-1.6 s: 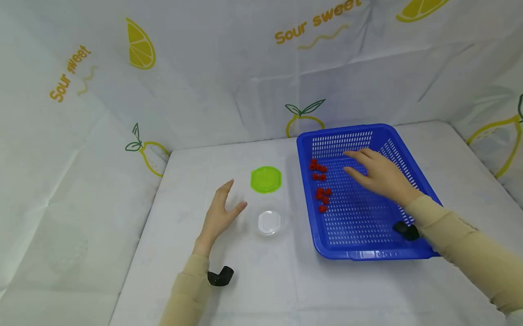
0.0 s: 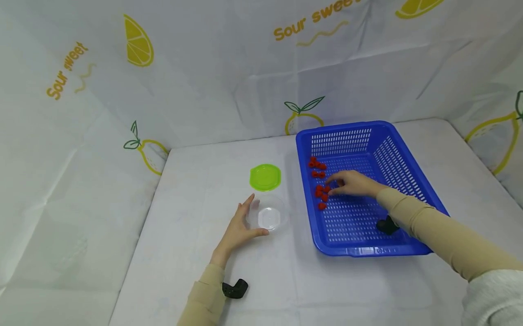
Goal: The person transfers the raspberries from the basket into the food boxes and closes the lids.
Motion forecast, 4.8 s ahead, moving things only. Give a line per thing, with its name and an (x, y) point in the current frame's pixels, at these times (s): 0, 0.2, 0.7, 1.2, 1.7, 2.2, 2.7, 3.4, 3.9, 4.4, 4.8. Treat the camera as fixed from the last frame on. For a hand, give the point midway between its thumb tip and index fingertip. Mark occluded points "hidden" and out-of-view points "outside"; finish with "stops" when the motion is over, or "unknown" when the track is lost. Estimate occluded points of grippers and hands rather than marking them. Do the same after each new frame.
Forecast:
red raspberry: (327, 189) (326, 188) (328, 188) (331, 186) (328, 172) (309, 169) (280, 172) (258, 186) (258, 199) (262, 203) (261, 216)
right hand: (334, 190) (333, 190) (335, 190) (338, 187) (334, 175) (314, 171) (286, 174) (263, 188) (264, 201) (268, 204) (268, 205)

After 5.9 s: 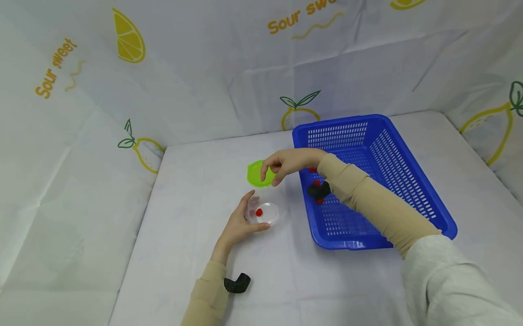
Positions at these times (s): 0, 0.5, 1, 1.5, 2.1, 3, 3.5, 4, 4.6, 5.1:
red raspberry: (317, 183) (317, 183) (317, 183) (317, 183) (317, 183) (319, 179) (319, 165) (304, 160) (274, 166) (254, 169)
right hand: (273, 182) (307, 170) (325, 176) (326, 183) (324, 184) (326, 180) (327, 166) (311, 162) (282, 168) (263, 170)

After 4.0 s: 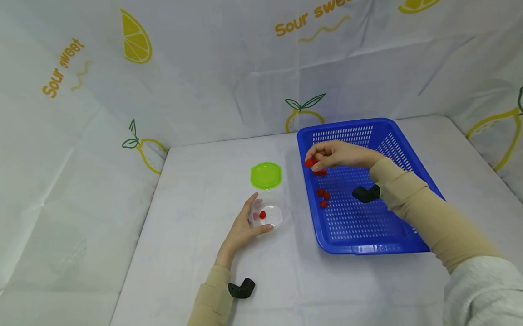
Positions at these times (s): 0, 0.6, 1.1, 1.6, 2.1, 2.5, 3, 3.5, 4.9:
red raspberry: (310, 163) (280, 168) (260, 171) (255, 182) (261, 194) (263, 200) (263, 202) (269, 216) (269, 216)
right hand: (317, 165) (288, 170) (268, 172) (263, 183) (268, 195) (270, 200) (270, 202) (270, 202) (291, 180)

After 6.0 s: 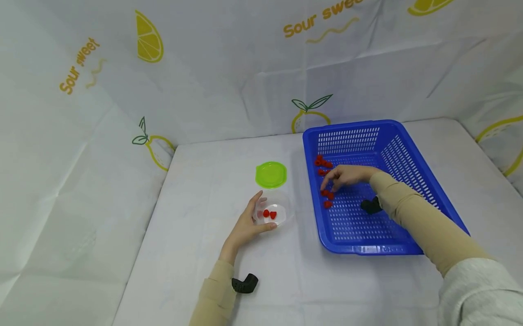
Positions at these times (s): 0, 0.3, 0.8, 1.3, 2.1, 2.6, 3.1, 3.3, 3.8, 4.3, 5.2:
red raspberry: (324, 192) (325, 191) (326, 192) (327, 185) (322, 173) (294, 172) (265, 183) (265, 192) (270, 201) (272, 201) (274, 205)
right hand: (334, 190) (334, 190) (333, 192) (334, 186) (329, 175) (302, 174) (272, 185) (272, 194) (277, 203) (279, 203) (279, 196)

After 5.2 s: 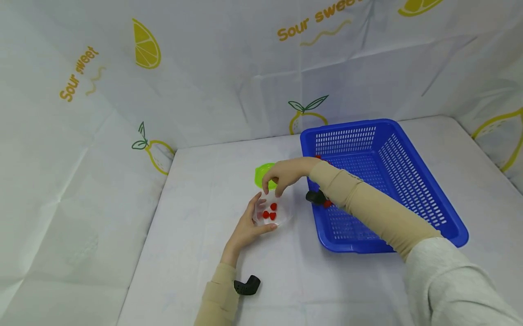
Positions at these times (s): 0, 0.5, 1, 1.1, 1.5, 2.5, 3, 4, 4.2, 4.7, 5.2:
red raspberry: (331, 199) (331, 199) (331, 199) (331, 199) (331, 199) (328, 190) (320, 174) (265, 187) (263, 192) (263, 200) (263, 203)
right hand: (277, 197) (299, 176) (333, 184) (336, 189) (340, 198) (335, 191) (327, 178) (270, 189) (268, 194) (270, 202) (270, 205)

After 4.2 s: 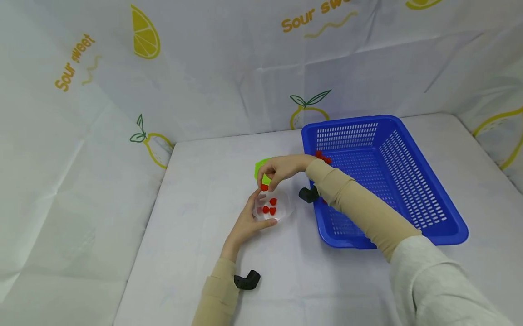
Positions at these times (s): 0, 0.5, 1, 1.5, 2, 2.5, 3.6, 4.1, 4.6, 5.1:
red raspberry: (265, 187) (264, 195) (264, 199) (268, 203) stops
right hand: (269, 190) (271, 198) (271, 201) (271, 201) (271, 192) (293, 175) (335, 200) stops

